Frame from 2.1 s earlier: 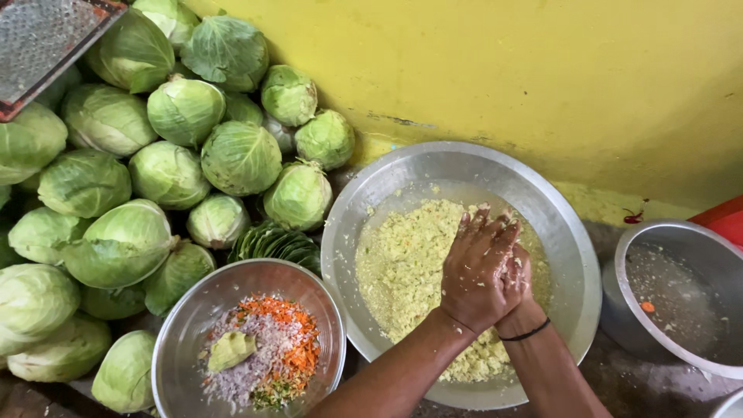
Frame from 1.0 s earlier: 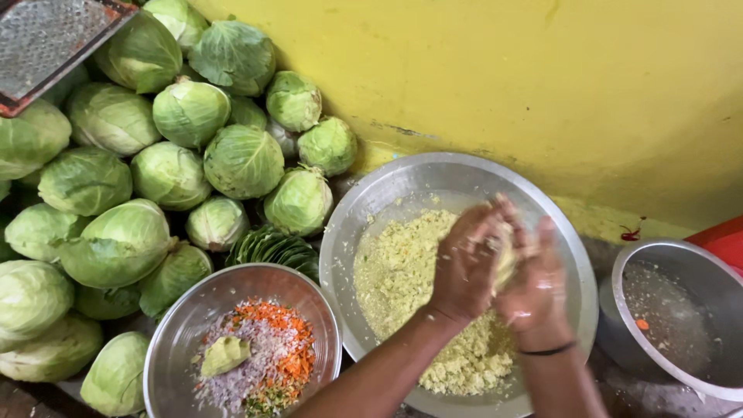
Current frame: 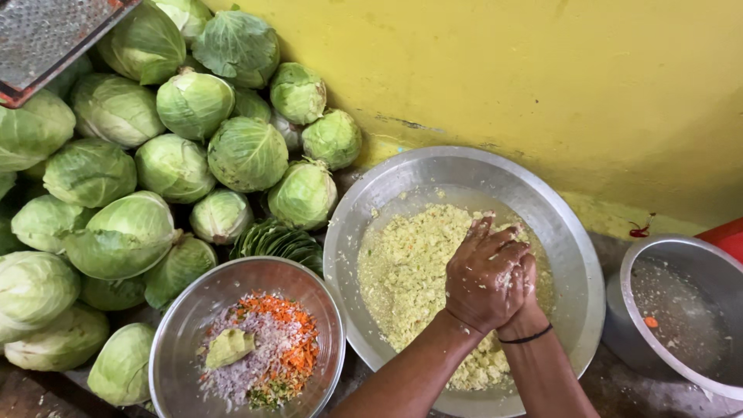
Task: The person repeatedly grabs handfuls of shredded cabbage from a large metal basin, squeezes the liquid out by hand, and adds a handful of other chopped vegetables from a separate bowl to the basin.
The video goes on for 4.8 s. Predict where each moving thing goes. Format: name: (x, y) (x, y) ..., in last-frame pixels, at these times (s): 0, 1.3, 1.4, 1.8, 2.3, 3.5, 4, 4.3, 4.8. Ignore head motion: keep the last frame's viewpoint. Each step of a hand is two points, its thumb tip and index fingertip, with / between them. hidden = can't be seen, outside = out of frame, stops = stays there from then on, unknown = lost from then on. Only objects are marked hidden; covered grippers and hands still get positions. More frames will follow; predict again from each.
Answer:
squeezed lump of shredded cabbage: (502, 269) (463, 253) (459, 256) (456, 258) (470, 231) (442, 267) stops
left hand: (520, 261)/(525, 242) (453, 208)/(477, 216) (455, 211)/(476, 216) (448, 220)/(466, 226) (448, 208)/(459, 212) (436, 229)/(457, 233) (430, 234)/(452, 237) stops
right hand: (514, 247)/(505, 236) (446, 249)/(454, 233) (446, 252)/(450, 237) (446, 257)/(448, 236) (489, 234)/(506, 211) (430, 268)/(431, 237) (432, 266)/(430, 239) (436, 265)/(432, 246) (443, 263)/(434, 245)

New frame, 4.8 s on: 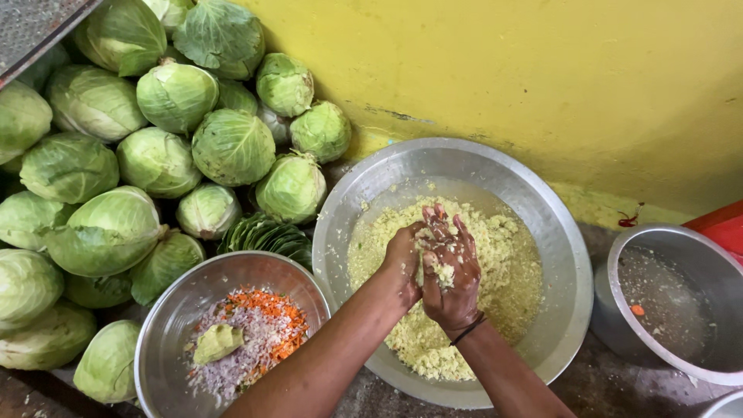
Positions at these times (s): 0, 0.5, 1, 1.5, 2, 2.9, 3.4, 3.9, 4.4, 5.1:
squeezed lump of shredded cabbage: (433, 260) (432, 261) (436, 260) (417, 229) (398, 253) (295, 300) stops
squeezed lump of shredded cabbage: hidden hidden hidden hidden hidden hidden hidden (435, 295) (475, 245) (445, 243)
left hand: (422, 227)/(443, 227) (429, 226)/(442, 230) (431, 222)/(450, 229) (401, 191)/(415, 200) (391, 223)/(399, 229) (400, 259)/(387, 241) (399, 246)/(392, 233) (419, 266)/(412, 265) (469, 242)/(439, 222) (411, 210)/(423, 219)
right hand: (430, 252)/(421, 235) (417, 266)/(423, 234) (426, 260)/(429, 232) (471, 260)/(467, 246) (469, 279)/(467, 268) (521, 265)/(524, 252) (499, 234)/(504, 230) (462, 285)/(466, 281) (485, 265)/(487, 248) (482, 241)/(492, 237)

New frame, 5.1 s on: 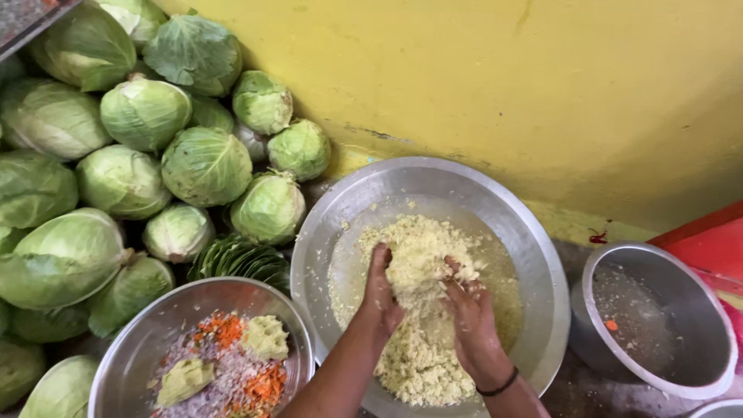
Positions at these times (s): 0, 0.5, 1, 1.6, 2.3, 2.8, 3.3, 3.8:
squeezed lump of shredded cabbage: (420, 273) (402, 298) (413, 292) (396, 315) (411, 314) (449, 334) (467, 308) (483, 279)
left hand: (386, 241)/(397, 247) (388, 264)/(413, 273) (399, 258)/(421, 274) (397, 272)/(419, 286) (396, 280)/(415, 293) (468, 334)/(461, 314) (484, 306)/(480, 287) (507, 272)/(501, 256)
right hand: (457, 273)/(466, 265) (381, 300)/(389, 284) (426, 282)/(433, 280) (376, 320)/(387, 292) (444, 294)/(435, 290) (464, 312)/(449, 300) (482, 284)/(465, 276) (501, 247)/(481, 238)

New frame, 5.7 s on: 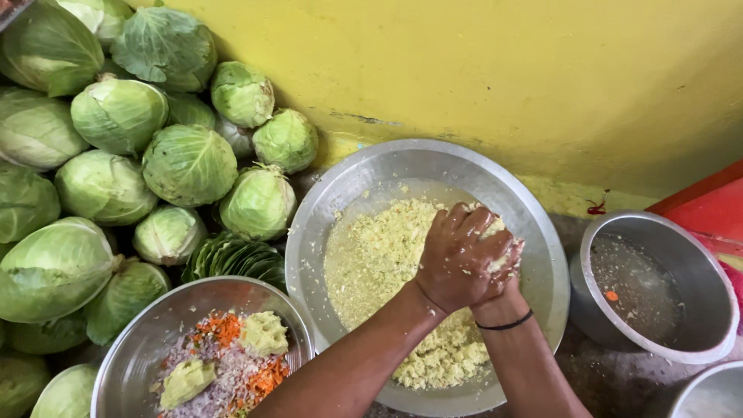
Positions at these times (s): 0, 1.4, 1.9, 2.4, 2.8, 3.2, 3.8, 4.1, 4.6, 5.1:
squeezed lump of shredded cabbage: (488, 250) (478, 210) (448, 259) (474, 249) (487, 234) (487, 223) (482, 226) (463, 223) (406, 259) (406, 288)
left hand: (516, 250)/(506, 234) (491, 218)/(472, 181) (439, 233)/(443, 219) (484, 229)/(476, 220) (505, 210)/(497, 200) (496, 206)/(486, 188) (490, 220)/(479, 190) (473, 213)/(454, 188) (383, 231)/(408, 231) (397, 248)/(419, 255)
right hand: (460, 229)/(463, 218) (514, 183)/(476, 177) (459, 223)/(438, 220) (495, 222)/(474, 212) (515, 206)/(493, 200) (517, 194)/(495, 189) (507, 200)/(484, 191) (483, 197)/(461, 192) (424, 249)/(448, 231) (392, 285)/(391, 265)

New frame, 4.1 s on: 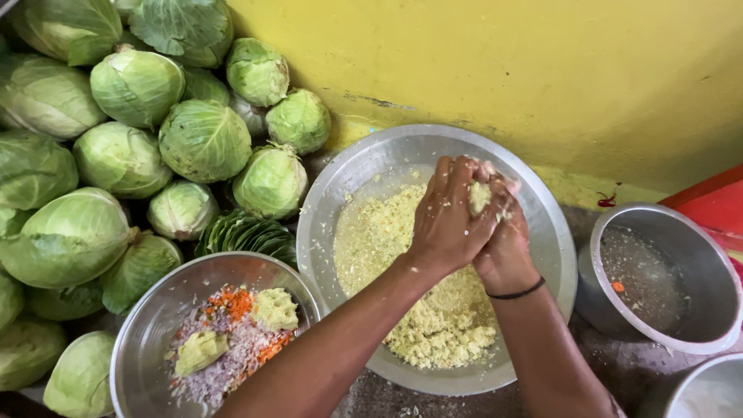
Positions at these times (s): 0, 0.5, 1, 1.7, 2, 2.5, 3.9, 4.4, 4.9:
squeezed lump of shredded cabbage: (482, 202) (421, 238) (421, 265) (427, 263) (411, 282) (407, 284) (474, 267) (485, 259) (478, 221)
left hand: (494, 191)/(476, 167) (400, 208)/(424, 211) (412, 227)/(433, 236) (406, 236)/(425, 250) (395, 249)/(408, 268) (393, 252)/(409, 255) (486, 247)/(490, 227) (503, 248)/(517, 234) (453, 202)/(449, 175)
right hand: (504, 177)/(481, 172) (440, 228)/(464, 213) (408, 260)/(410, 240) (434, 253)/(441, 234) (399, 274)/(412, 258) (393, 282)/(386, 266) (482, 243)/(464, 236) (500, 230)/(473, 217) (538, 200)/(490, 202)

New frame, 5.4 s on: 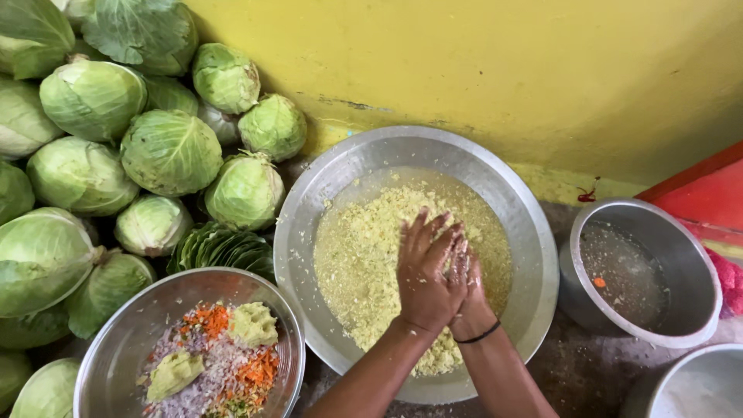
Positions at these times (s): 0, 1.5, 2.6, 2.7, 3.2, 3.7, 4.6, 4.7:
squeezed lump of shredded cabbage: (447, 265) (405, 279) (403, 273) (423, 247) (398, 279) (387, 292) (429, 294) (432, 293)
left hand: (461, 252)/(457, 225) (381, 242)/(408, 241) (379, 240)/(407, 246) (381, 228)/(410, 233) (375, 234)/(397, 253) (379, 257)/(402, 258) (442, 274)/(438, 249) (446, 277)/(443, 250)
right hand: (439, 266)/(437, 238) (392, 267)/(413, 233) (408, 267)/(409, 246) (427, 267)/(437, 239) (381, 271)/(383, 253) (376, 285)/(368, 275) (445, 276)/(426, 263) (449, 272)/(430, 260)

